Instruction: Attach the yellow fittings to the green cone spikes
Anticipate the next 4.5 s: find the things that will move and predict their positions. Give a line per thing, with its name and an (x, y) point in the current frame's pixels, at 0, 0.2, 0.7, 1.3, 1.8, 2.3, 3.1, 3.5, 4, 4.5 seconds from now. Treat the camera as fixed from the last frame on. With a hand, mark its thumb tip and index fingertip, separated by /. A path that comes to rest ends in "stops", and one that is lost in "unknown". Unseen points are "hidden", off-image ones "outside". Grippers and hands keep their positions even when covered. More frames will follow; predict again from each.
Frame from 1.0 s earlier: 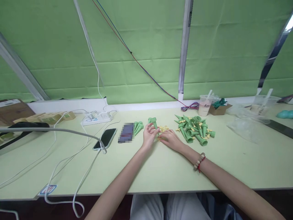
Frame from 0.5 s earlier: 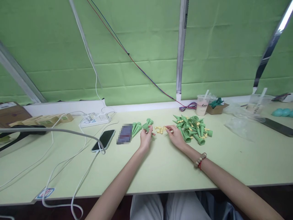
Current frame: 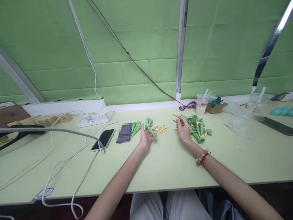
green cone spike: (152, 131) (153, 132) (154, 134) (156, 137) (156, 138) (155, 139) (156, 137) (153, 134) (153, 138) (151, 138)
small yellow fitting: (177, 119) (174, 121) (165, 126) (160, 131) (159, 132) (158, 134) (158, 136) (158, 137) (157, 132) (154, 132)
left hand: (144, 123)/(153, 126) (147, 123)/(153, 128) (152, 121)/(158, 126) (155, 123)/(159, 126) (157, 125)/(159, 128) (156, 124)/(159, 129) (154, 130)/(157, 136) (156, 128)/(158, 133) (150, 126)/(155, 129) (150, 128)/(154, 128)
right hand: (178, 119)/(176, 117) (173, 121)/(172, 119) (165, 126)/(163, 124) (161, 132)/(160, 132) (160, 133)/(160, 134) (159, 134)/(159, 134) (160, 136)/(159, 141) (160, 134)/(162, 143) (160, 133)/(159, 129) (159, 137)/(154, 134)

